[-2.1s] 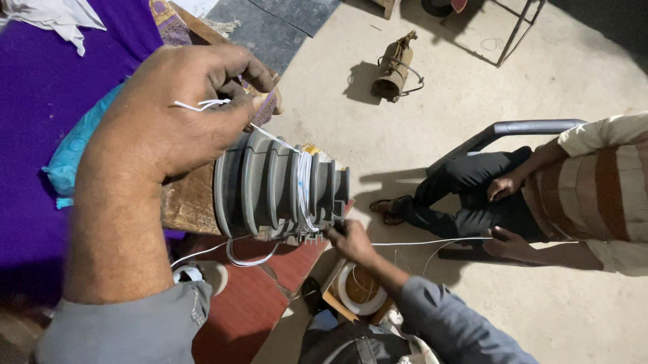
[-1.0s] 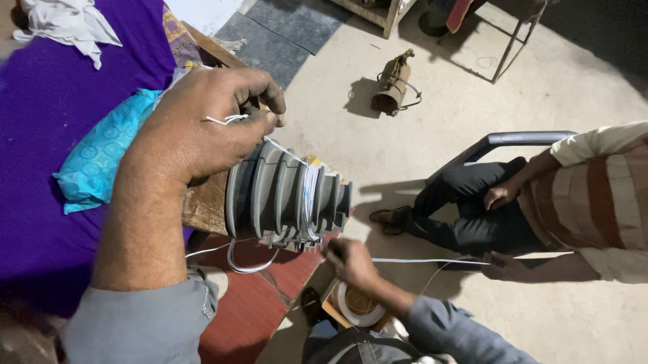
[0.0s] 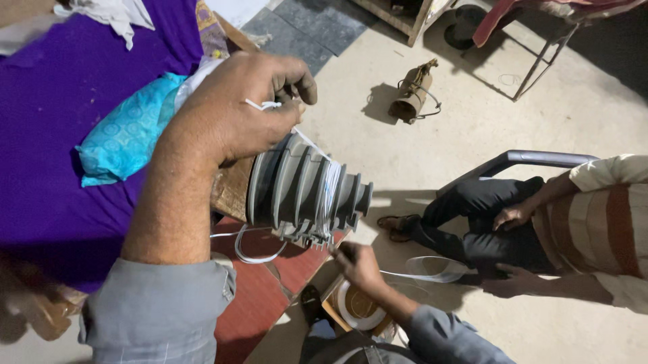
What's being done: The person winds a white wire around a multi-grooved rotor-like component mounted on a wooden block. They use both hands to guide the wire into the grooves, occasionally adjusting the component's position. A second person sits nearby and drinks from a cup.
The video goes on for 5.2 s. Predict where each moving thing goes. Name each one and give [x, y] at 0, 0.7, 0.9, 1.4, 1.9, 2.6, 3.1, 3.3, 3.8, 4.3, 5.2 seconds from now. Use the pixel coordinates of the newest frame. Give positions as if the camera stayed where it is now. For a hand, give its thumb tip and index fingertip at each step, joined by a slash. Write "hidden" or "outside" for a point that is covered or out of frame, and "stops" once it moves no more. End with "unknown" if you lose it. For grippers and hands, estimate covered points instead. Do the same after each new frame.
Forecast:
grey multi-grooved winding form on wooden block: [291, 190] [299, 185] [298, 183] [303, 184] [298, 180] [298, 179] [302, 179] [300, 179] [305, 177] [298, 172] [299, 172]
white winding wire: [327, 197] [333, 193] [331, 191] [333, 194] [331, 191] [330, 190] [332, 190] [330, 188] [336, 189] [328, 184] [329, 183]
left hand: [300, 109]/[305, 95] [308, 107]/[314, 90] [305, 104]/[312, 87] [311, 109]/[321, 93] [308, 105]/[314, 88] [305, 103]/[314, 84] [313, 101]/[323, 86] [305, 106]/[313, 88] [318, 98]/[324, 82] [307, 95]/[313, 74] [306, 82]/[318, 67]
right hand: [331, 249]/[337, 256] [349, 195]/[347, 192] [332, 246]/[333, 246] [361, 147]/[374, 145] [330, 279]/[324, 269] [323, 262]/[324, 261] [359, 152]/[367, 158] [338, 222]/[340, 225] [361, 152]/[373, 147] [325, 240]/[327, 241] [322, 258]/[327, 252]

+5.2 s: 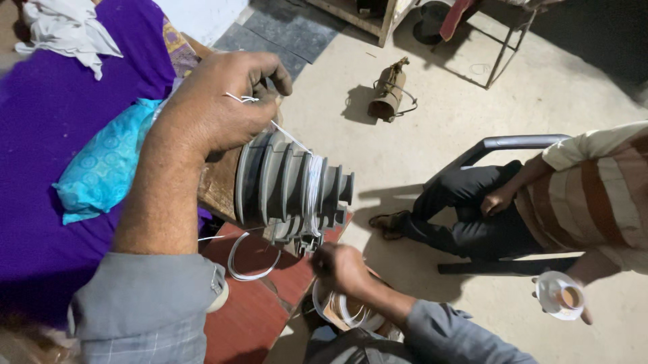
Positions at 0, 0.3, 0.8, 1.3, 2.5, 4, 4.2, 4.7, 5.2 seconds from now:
grey multi-grooved winding form on wooden block: [277, 186] [281, 185] [276, 187] [280, 190] [265, 213] [271, 244] [265, 246] [256, 245] [274, 214]
white winding wire: [312, 192] [315, 194] [306, 198] [299, 194] [297, 211] [320, 249] [313, 251] [304, 252] [319, 225]
left hand: [273, 97]/[283, 82] [289, 109]/[295, 91] [291, 115]/[295, 97] [275, 176]/[276, 157] [278, 169]/[296, 155] [320, 213]/[323, 215] [326, 214]/[329, 214] [279, 135]/[282, 133] [171, 255]/[139, 213]
right hand: [316, 266]/[320, 260] [329, 187]/[333, 172] [324, 158]/[324, 156] [313, 151]/[318, 151] [308, 175]/[311, 171] [326, 215]/[321, 206] [320, 219]/[315, 210] [308, 214]/[302, 205] [330, 194]/[327, 188]

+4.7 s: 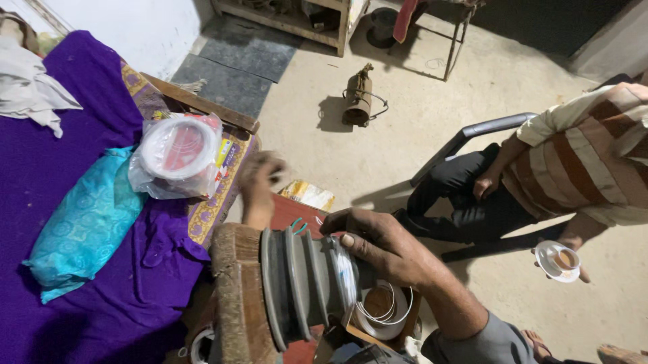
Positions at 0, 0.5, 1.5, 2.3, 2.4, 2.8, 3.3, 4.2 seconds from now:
grey multi-grooved winding form on wooden block: [294, 283] [298, 245] [303, 241] outside outside outside outside [344, 325]
white winding wire: [344, 278] [346, 246] [342, 245] [408, 353] [406, 355] [413, 360] [397, 361] [399, 313]
left hand: [271, 161]/[274, 159] [232, 321]/[191, 285] [278, 288]/[242, 276] outside/[339, 337] [347, 338]/[352, 306] [364, 340]/[369, 332] [339, 354]/[344, 354] outside/[332, 351]
right hand: [341, 239]/[327, 231] [352, 213]/[344, 207] [353, 210]/[347, 206] outside/[449, 363] outside outside outside/[439, 362] [409, 294]/[422, 296]

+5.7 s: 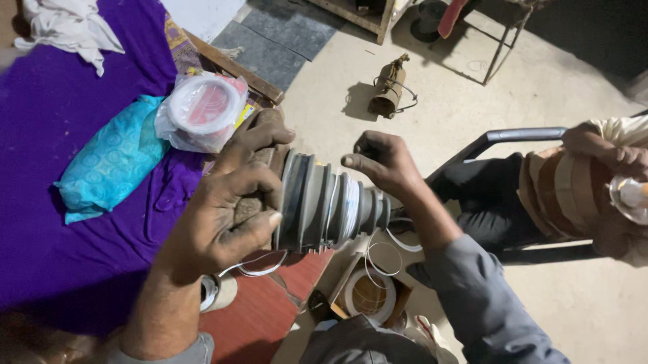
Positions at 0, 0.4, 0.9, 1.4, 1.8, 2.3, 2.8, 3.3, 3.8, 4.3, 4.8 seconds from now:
grey multi-grooved winding form on wooden block: [314, 204] [291, 191] [296, 206] [320, 194] [310, 175] [319, 182] [317, 182] [304, 181] [304, 175] [308, 172] [309, 175]
white winding wire: [349, 207] [329, 202] [316, 214] [333, 190] [347, 172] [359, 184] [353, 179] [346, 183] [341, 170] [346, 176] [343, 183]
left hand: [266, 224]/[269, 212] [232, 195]/[235, 184] [248, 165]/[259, 157] [275, 153]/[295, 128] [264, 140]/[283, 84] [290, 112]/[324, 97] [296, 116]/[317, 97] [273, 108]/[290, 104] [274, 100]/[289, 106] [275, 102]/[288, 103] [279, 100]/[293, 104]
right hand: [345, 162]/[358, 162] [345, 173]/[343, 179] [329, 218]/[325, 212] [333, 210]/[329, 204] [332, 223]/[328, 226] [333, 234]/[333, 241] [350, 205]/[353, 206] [339, 211]/[337, 211] [335, 191]/[349, 198] [333, 229]/[345, 229] [357, 127]/[371, 122]

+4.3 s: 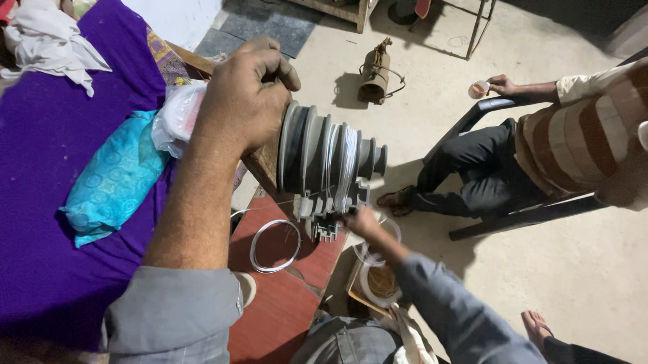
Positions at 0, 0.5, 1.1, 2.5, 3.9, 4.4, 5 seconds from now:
left hand: [276, 93]/[288, 92] [279, 90]/[293, 93] [277, 89]/[289, 89] [290, 88]/[303, 88] [296, 85]/[306, 86] [291, 90]/[293, 84] [285, 90]/[295, 88]
right hand: [341, 219]/[352, 217] [356, 110]/[368, 104] [333, 235]/[334, 225] [358, 168]/[354, 163] [365, 112]/[373, 105] [329, 237]/[332, 233] [343, 199]/[341, 194]

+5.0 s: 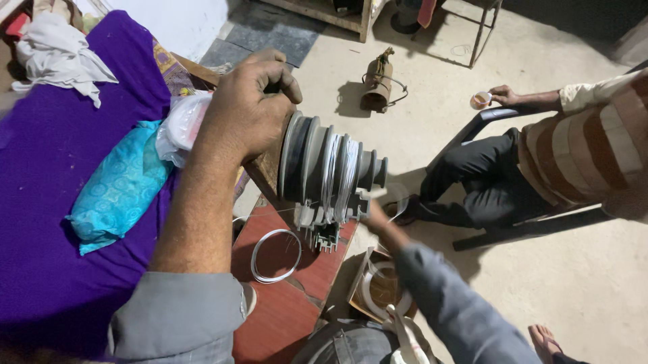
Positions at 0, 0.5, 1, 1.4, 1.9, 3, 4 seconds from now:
right hand: [344, 208]/[343, 203] [359, 122]/[368, 113] [331, 249]/[333, 243] [355, 129]/[358, 128] [335, 229]/[335, 221] [361, 125]/[365, 123] [343, 228]/[339, 224]

